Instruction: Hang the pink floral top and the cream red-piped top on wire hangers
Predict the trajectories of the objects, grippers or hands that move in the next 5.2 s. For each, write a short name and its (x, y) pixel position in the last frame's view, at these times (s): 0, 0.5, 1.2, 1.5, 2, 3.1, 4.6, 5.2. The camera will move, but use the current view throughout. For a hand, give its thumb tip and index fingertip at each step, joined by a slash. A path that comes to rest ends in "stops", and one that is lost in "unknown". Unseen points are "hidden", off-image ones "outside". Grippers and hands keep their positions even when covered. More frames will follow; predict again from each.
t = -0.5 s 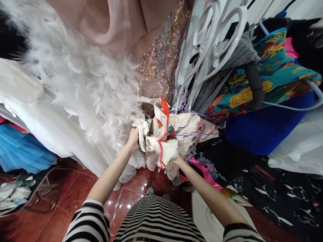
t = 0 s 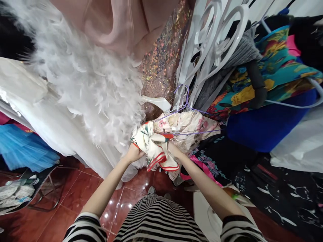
cream floral top with red piping: (153, 147) (151, 150) (161, 161) (175, 159) (187, 154) (179, 152) (175, 160) (174, 156)
left hand: (145, 149)/(148, 145) (147, 157)/(155, 151) (159, 173)/(157, 174) (160, 161)/(164, 161) (159, 147)/(159, 148) unknown

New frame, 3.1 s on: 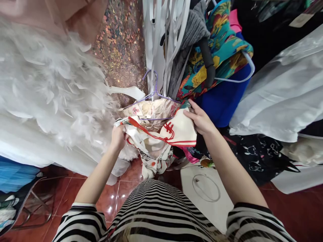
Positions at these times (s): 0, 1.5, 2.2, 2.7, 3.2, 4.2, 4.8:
cream floral top with red piping: (155, 140) (151, 149) (150, 145) (149, 151) (142, 145) (154, 138) (159, 138)
right hand: (179, 110)/(180, 99) (167, 131)/(170, 133) (167, 117)/(164, 120) (159, 130)/(159, 128) (179, 131)/(177, 132) (169, 122)/(173, 127) (174, 118)/(177, 121)

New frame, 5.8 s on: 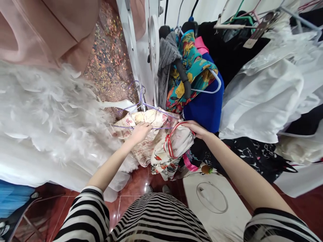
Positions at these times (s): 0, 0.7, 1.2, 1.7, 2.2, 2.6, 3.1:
cream floral top with red piping: (171, 148) (168, 149) (166, 152) (160, 149) (160, 148) (159, 145) (156, 144)
purple wire hanger: (143, 116) (146, 122) stops
left hand: (148, 130)/(151, 131) (143, 135)/(146, 136) (141, 135)/(145, 135) (148, 134)/(151, 135) (145, 134)/(150, 134) (148, 134)/(151, 137) (147, 134)/(150, 134)
right hand: (177, 127)/(177, 127) (171, 121)/(170, 125) (174, 119)/(170, 120) (152, 117)/(149, 114) (162, 119)/(166, 125) (152, 111)/(155, 119) (151, 113)/(149, 115)

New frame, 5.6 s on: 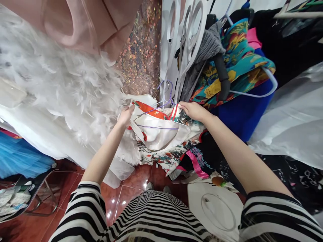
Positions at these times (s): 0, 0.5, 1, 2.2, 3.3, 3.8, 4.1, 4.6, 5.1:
left hand: (136, 105)/(137, 104) (170, 130)/(167, 135) (151, 115)/(150, 110) (151, 116)/(154, 118) (152, 123)/(158, 116) (159, 118)/(164, 115) (166, 114)/(173, 111) (167, 111)/(173, 108) (158, 114)/(165, 113)
right hand: (177, 107)/(177, 112) (175, 108)/(174, 113) (174, 106)/(174, 113) (176, 111)/(170, 116) (172, 112)/(168, 114) (180, 109)/(175, 109) (182, 107)/(179, 110) (181, 106)/(178, 108) (178, 101)/(177, 108)

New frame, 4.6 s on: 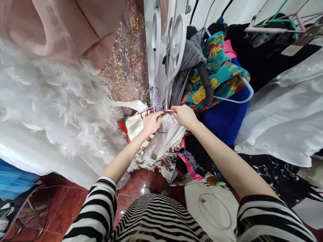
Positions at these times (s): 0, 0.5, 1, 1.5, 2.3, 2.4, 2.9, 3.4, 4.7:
cream floral top with red piping: (156, 143) (157, 143) (155, 144) (156, 146) (154, 148) (153, 146) (155, 144) (150, 139) (157, 141)
left hand: (158, 117)/(164, 114) (150, 120)/(156, 119) (145, 127)/(149, 129) (146, 132)/(151, 131) (152, 119)/(152, 121) (154, 118)/(153, 121) (148, 136)/(150, 131) (150, 143)/(149, 137) (157, 159)/(159, 150)
right hand: (171, 112)/(169, 114) (168, 107)/(168, 114) (163, 122)/(162, 116) (161, 131)/(155, 120) (152, 128)/(155, 118) (151, 129)/(155, 118) (153, 124)/(152, 115) (152, 124)/(151, 113) (156, 154)/(157, 154)

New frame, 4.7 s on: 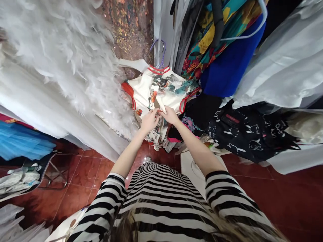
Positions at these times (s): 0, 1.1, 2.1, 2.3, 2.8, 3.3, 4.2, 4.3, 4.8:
cream floral top with red piping: (158, 101) (163, 108) (165, 117) stops
left hand: (158, 116)/(159, 109) (169, 136)/(166, 138) (169, 158)/(170, 152) (169, 157)/(170, 156) (167, 156)/(169, 152) (170, 155)/(173, 153) (170, 152)/(174, 152) (170, 152)/(175, 152) (162, 139)/(166, 139)
right hand: (157, 112)/(157, 112) (158, 114)/(162, 113) (161, 139)/(161, 137) (160, 139)/(158, 134) (164, 152)/(165, 151) (172, 158)/(167, 153) (168, 156)/(170, 156) (168, 155)/(169, 156) (169, 161)/(174, 162)

